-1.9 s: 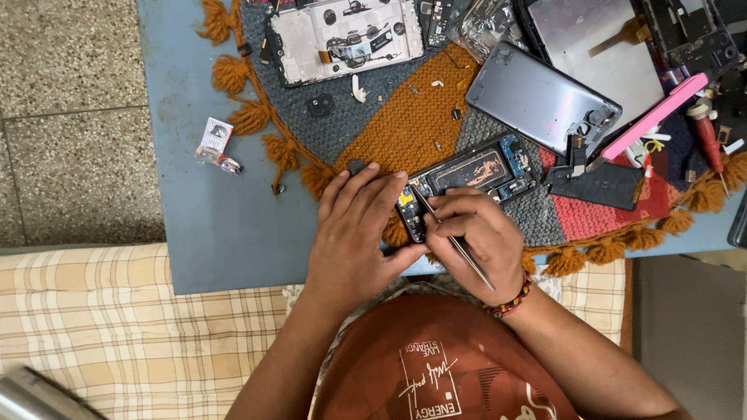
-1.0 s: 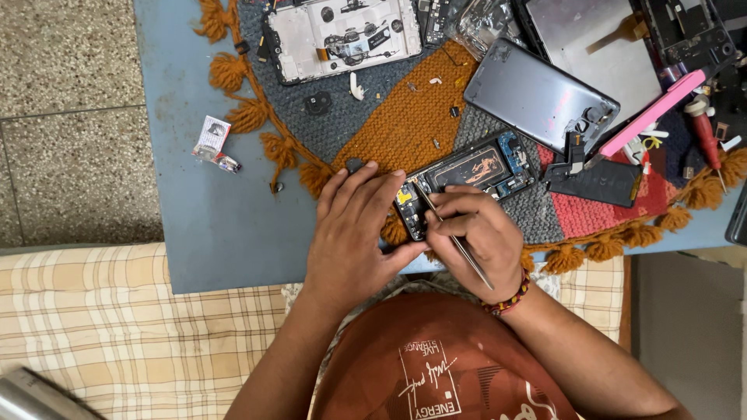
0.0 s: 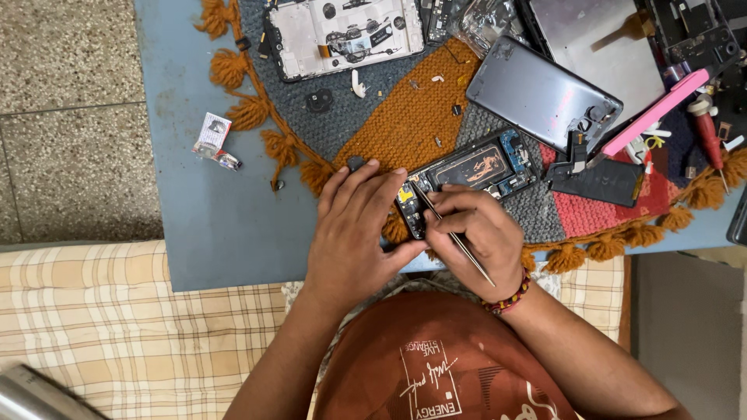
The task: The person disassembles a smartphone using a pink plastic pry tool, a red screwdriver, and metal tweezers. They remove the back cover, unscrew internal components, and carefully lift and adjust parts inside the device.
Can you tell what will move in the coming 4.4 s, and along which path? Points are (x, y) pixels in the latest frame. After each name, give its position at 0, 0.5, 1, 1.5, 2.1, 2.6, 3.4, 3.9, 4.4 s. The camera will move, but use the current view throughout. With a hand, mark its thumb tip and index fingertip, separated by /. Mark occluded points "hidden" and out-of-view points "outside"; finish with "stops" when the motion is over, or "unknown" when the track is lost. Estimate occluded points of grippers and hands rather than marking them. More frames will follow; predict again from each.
right hand: (425, 222)/(436, 225) (419, 227)/(430, 230) (422, 227)/(431, 231) (427, 218)/(442, 222) (435, 216)/(452, 212) (429, 218)/(449, 211) (426, 219)/(437, 215) (426, 216)/(435, 212) (423, 214)/(432, 209)

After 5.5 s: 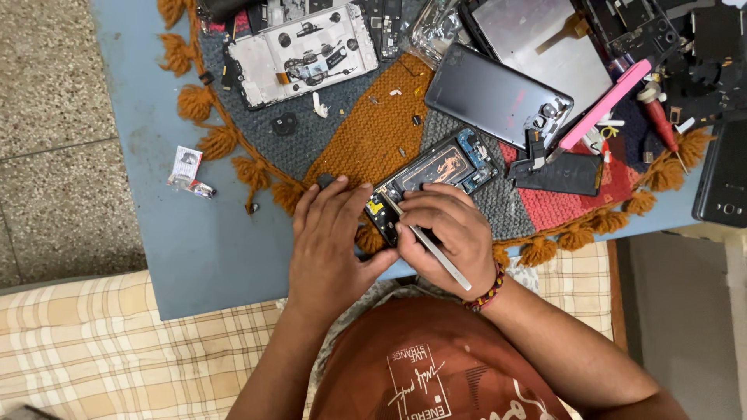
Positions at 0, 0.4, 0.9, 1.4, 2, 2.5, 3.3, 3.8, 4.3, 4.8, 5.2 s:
metal tweezers: (425, 241) (424, 243) (433, 241) (434, 237) (432, 239) (434, 239) (435, 239) (432, 245) (431, 246) (444, 239) (443, 235)
left hand: (397, 251)/(366, 185) (397, 254)/(366, 190) (402, 254)/(371, 188) (408, 254)/(371, 187) (405, 255)/(369, 188) (405, 255)/(369, 188) (411, 255)/(371, 187) (408, 254)/(368, 189) (417, 257)/(368, 191) (411, 254)/(367, 185) (417, 255)/(367, 183)
right hand: (399, 227)/(404, 220) (396, 229)/(404, 224) (402, 227)/(412, 221) (402, 223)/(414, 219) (402, 226)/(413, 220) (402, 225)/(414, 219) (402, 225)/(416, 224) (401, 230)/(409, 225) (405, 229)/(416, 230) (407, 220)/(424, 207) (406, 219)/(421, 211)

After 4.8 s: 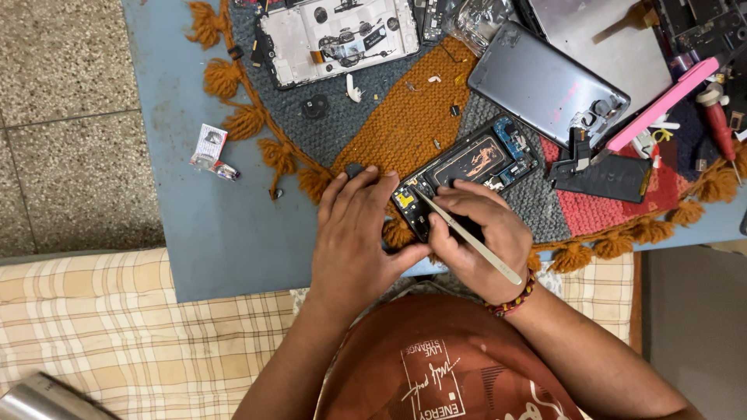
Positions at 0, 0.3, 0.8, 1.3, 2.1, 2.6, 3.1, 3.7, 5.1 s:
right hand: (430, 214)/(449, 201) (429, 213)/(445, 205) (427, 215)/(438, 212) (428, 216)/(438, 211) (431, 212)/(443, 207) stops

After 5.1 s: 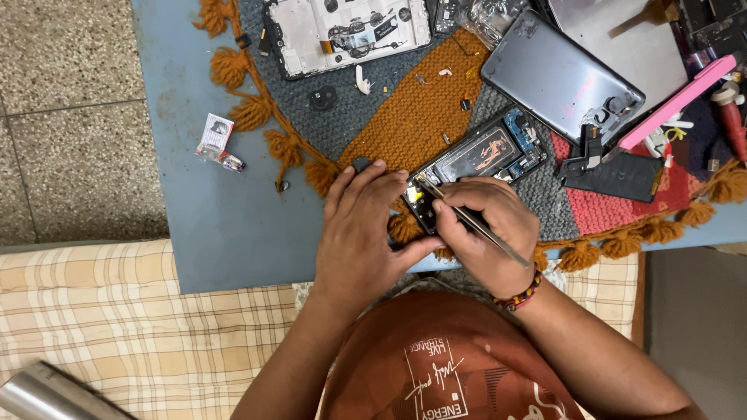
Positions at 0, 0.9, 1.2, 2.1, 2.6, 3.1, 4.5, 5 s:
metal tweezers: (473, 223) (472, 222) (472, 224) (468, 231) (466, 232) (508, 217) (534, 149) (539, 154)
opened black smartphone with exposed internals: (473, 171) (473, 171) (473, 172) (473, 173) (473, 174) (473, 175) (476, 187) (475, 195)
right hand: (437, 205)/(449, 199) (433, 202)/(449, 200) (434, 205)/(449, 202) (434, 209)/(444, 206) (431, 211)/(440, 208) (468, 196)/(483, 190) (489, 164)/(498, 150) (493, 170)/(501, 156)

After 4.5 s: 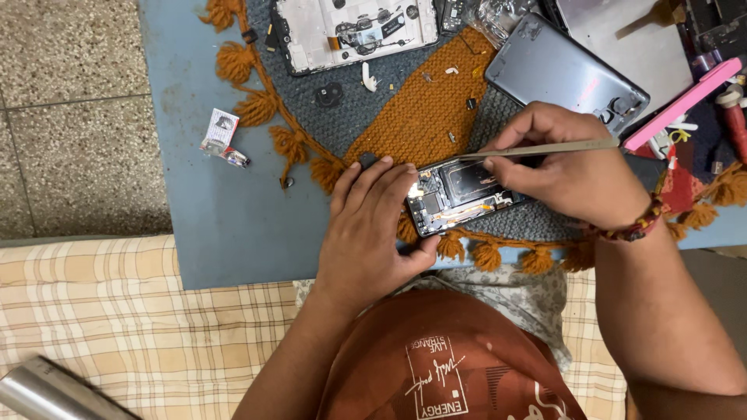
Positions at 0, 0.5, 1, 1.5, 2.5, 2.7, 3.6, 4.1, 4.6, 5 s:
metal tweezers: (537, 149) (542, 154) (533, 208) (533, 215) (547, 204) (546, 202) (510, 227) (518, 216) (523, 209) (523, 205)
opened black smartphone with exposed internals: (479, 187) (478, 195) (455, 201) stops
left hand: (430, 239)/(411, 172) (421, 235)/(410, 163) (395, 200)/(385, 158) (420, 229)/(427, 181) (436, 231)/(434, 188) stops
right hand: (492, 164)/(501, 149) (496, 170)/(504, 156) (492, 195)/(504, 189) (492, 199)/(506, 196) (502, 191)/(514, 188) (501, 192)/(513, 188) (477, 201)/(496, 203) (484, 196)/(502, 197) (486, 194)/(498, 192) (490, 190)/(505, 184)

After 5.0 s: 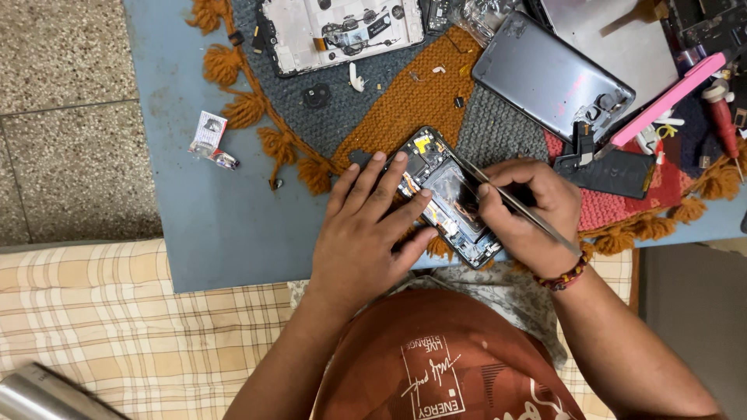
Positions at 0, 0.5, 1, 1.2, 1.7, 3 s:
metal tweezers: (516, 203) (504, 192) (509, 182) (505, 188) (500, 188) (484, 193)
right hand: (483, 188)/(497, 183) (467, 176)/(479, 166) (467, 172)/(475, 164) (462, 172)/(476, 165) (459, 173)/(474, 167) (449, 175)/(459, 168)

